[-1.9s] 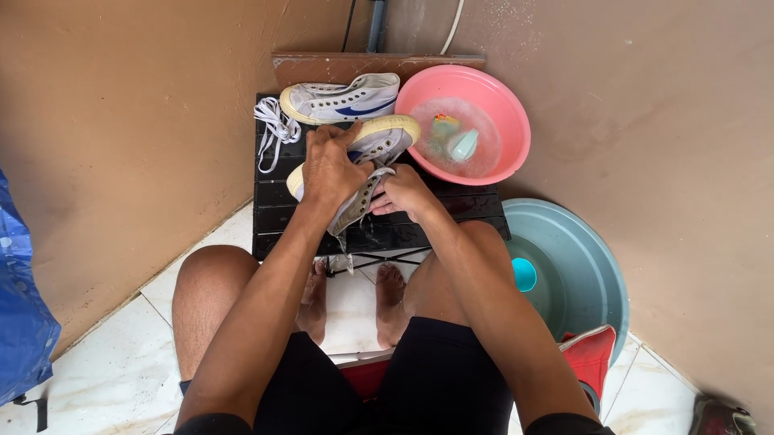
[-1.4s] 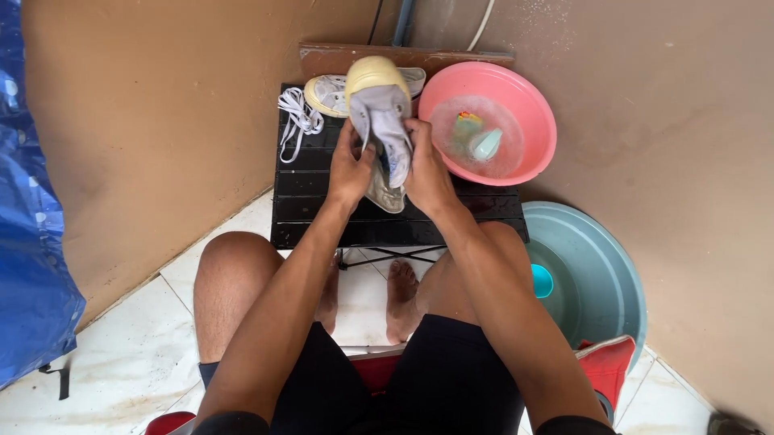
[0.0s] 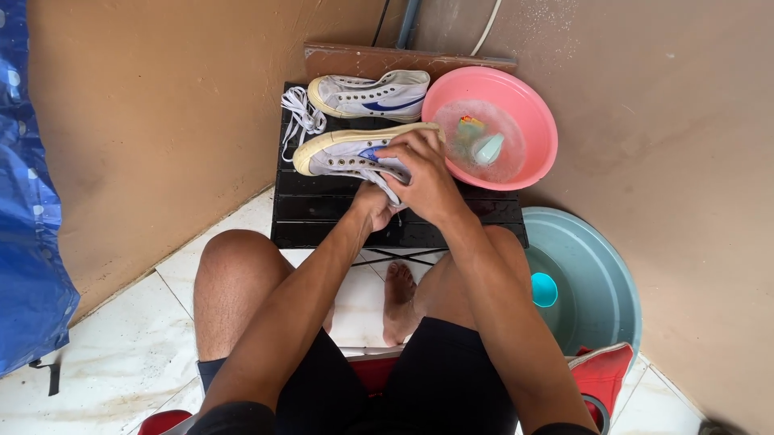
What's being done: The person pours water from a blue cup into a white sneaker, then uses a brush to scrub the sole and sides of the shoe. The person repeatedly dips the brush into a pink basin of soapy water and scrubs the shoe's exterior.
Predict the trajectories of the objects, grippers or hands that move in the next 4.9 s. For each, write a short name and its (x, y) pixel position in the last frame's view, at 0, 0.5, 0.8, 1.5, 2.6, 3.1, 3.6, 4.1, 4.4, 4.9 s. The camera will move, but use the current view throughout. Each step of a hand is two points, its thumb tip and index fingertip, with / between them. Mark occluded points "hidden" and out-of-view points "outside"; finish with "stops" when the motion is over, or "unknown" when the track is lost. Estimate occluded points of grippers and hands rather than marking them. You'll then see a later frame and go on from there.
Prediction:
white high-top sneaker with blue swoosh and brown sole: (366, 156) (370, 151) (367, 154) (379, 133) (347, 144) (403, 171) (384, 164) (390, 186) stops
left hand: (396, 178)/(397, 169) (385, 173)/(390, 166) (387, 174)/(393, 169) (374, 155)/(381, 160) (378, 150)/(379, 119) (361, 158)/(401, 112) (378, 209)/(382, 113) (359, 216)/(363, 162) (363, 208)/(375, 159) (357, 202)/(356, 131)
right hand: (386, 174)/(376, 152) (423, 177)/(417, 110) (417, 181)/(400, 126) (429, 170)/(432, 103) (411, 198)/(402, 164) (421, 102)/(417, 113) (394, 201)/(387, 134) (464, 127)/(475, 117) (500, 162)/(486, 143) (481, 149)/(488, 146)

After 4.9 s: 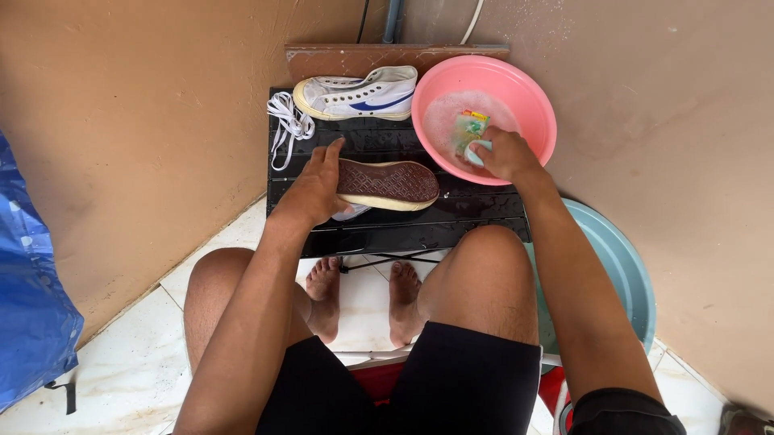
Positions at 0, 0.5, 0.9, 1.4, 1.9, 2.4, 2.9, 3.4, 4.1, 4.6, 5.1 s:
white high-top sneaker with blue swoosh and brown sole: (382, 186) (378, 186) (366, 183) (349, 180) (354, 184) (352, 186) (345, 182) (350, 184) (362, 188) stops
pale mint scrub brush: (478, 151) (477, 150) (400, 155) (385, 174) (390, 181) (373, 175) (363, 185) (367, 188) (390, 179) stops
left hand: (349, 210)/(342, 138) (352, 215)/(332, 167) (353, 213)/(344, 152) (350, 209)/(328, 151) (345, 216)/(341, 155) (350, 218)/(345, 158) (351, 219)/(350, 160) (353, 219)/(354, 162) (353, 217)/(351, 158) (355, 214)/(352, 156) (356, 216)/(345, 158)
right hand: (475, 145)/(483, 140) (470, 144)/(481, 142) (388, 143)/(402, 149) (373, 164)/(389, 168) (378, 176)/(390, 180) (361, 172)/(372, 178) (349, 178)/(359, 186) (355, 180)/(366, 190) (380, 164)/(388, 178) stops

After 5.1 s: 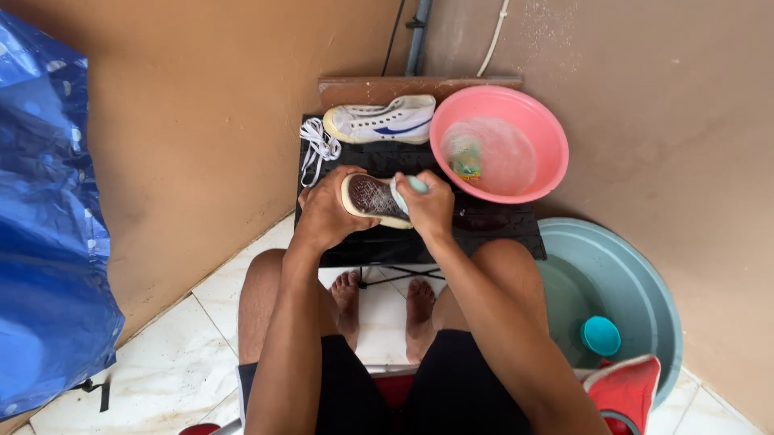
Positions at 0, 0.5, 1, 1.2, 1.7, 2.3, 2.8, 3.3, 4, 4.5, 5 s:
white high-top sneaker with blue swoosh and brown sole: (379, 199) (381, 201) (375, 199) (369, 194) (372, 204) (377, 197) (367, 193) (363, 201) (368, 200) (360, 202) (368, 203)
pale mint scrub brush: (409, 188) (407, 187) (400, 191) (383, 199) (389, 181) (402, 181) (381, 188) (377, 192) (389, 196) (374, 197) (389, 190)
right hand: (399, 177)/(409, 189) (396, 176)/(407, 189) (385, 184)/(398, 197) (359, 193)/(375, 202) (365, 176)/(382, 182) (389, 170)/(400, 187) (370, 179)/(382, 193) (362, 188)/(376, 194) (379, 183)/(387, 202) (362, 184)/(374, 202) (380, 180)/(390, 198)

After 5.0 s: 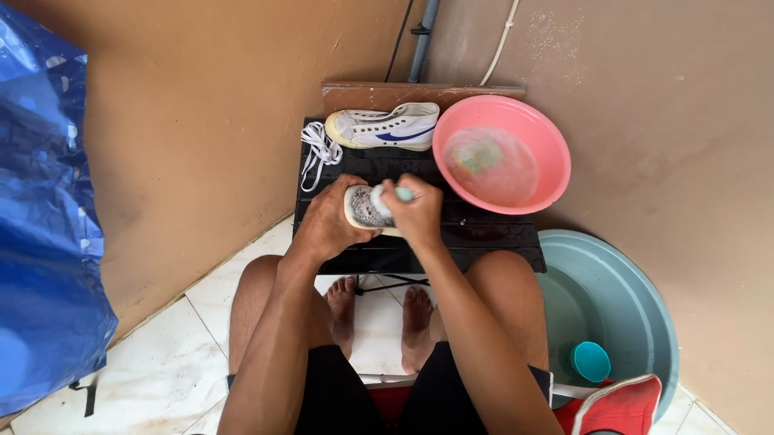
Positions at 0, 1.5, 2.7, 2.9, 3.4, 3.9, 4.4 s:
right hand: (383, 187)/(393, 205) (400, 178)/(408, 196) (376, 180)/(385, 198) (391, 176)/(401, 203) (391, 172)/(400, 195) (401, 173)/(405, 198) (405, 177)/(409, 202)

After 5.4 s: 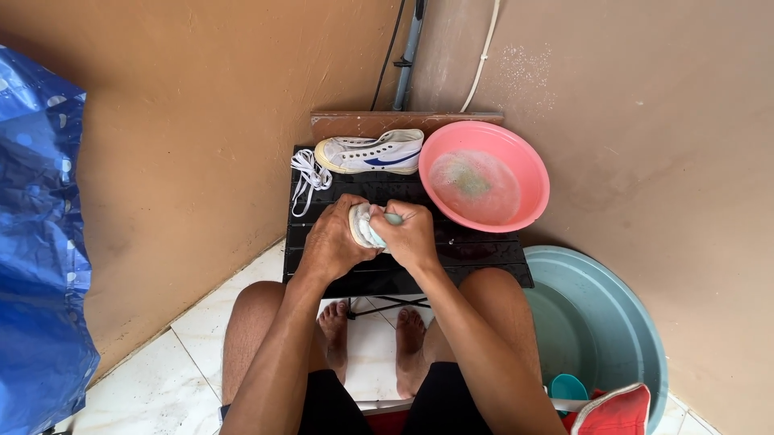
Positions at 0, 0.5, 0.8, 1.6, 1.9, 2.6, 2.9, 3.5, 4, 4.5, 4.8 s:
pale mint scrub brush: (382, 224) (391, 216) (388, 217) (399, 215) (396, 214) (391, 217) (389, 210) (383, 207) (389, 233) (398, 219) (380, 209)
right hand: (373, 210)/(382, 229) (388, 203)/(394, 221) (383, 205)/(390, 225) (394, 204)/(400, 224) (392, 202)/(401, 223) (382, 208)/(400, 222) (381, 200)/(397, 215) (372, 199)/(387, 213) (376, 232)/(392, 241) (390, 207)/(402, 222) (362, 201)/(381, 213)

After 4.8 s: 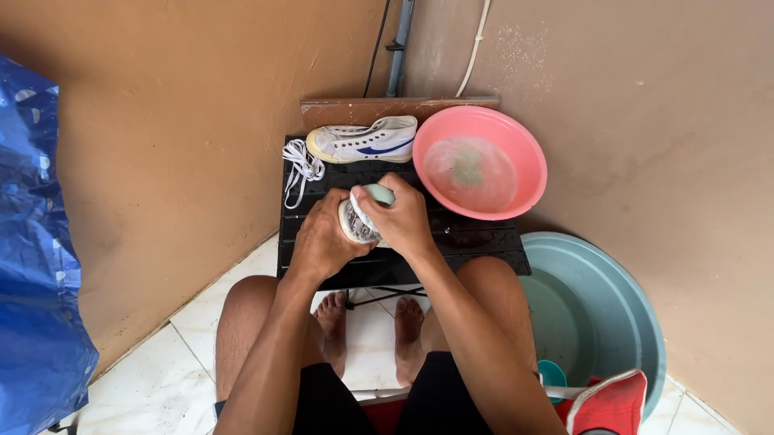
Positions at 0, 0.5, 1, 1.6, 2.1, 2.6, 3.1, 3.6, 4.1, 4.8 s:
pale mint scrub brush: (373, 199) (390, 211) (382, 200) (367, 197) (377, 221) (365, 206) (379, 225) (381, 209) (386, 222) (385, 217)
right hand: (354, 192)/(374, 203) (377, 200)/(394, 212) (374, 188)/(380, 201) (354, 193)/(364, 202) (358, 218)/(373, 222) (350, 202)/(362, 209) (363, 219)/(374, 226) (372, 203)/(380, 212) (371, 217)/(383, 225) (377, 208)/(384, 217)

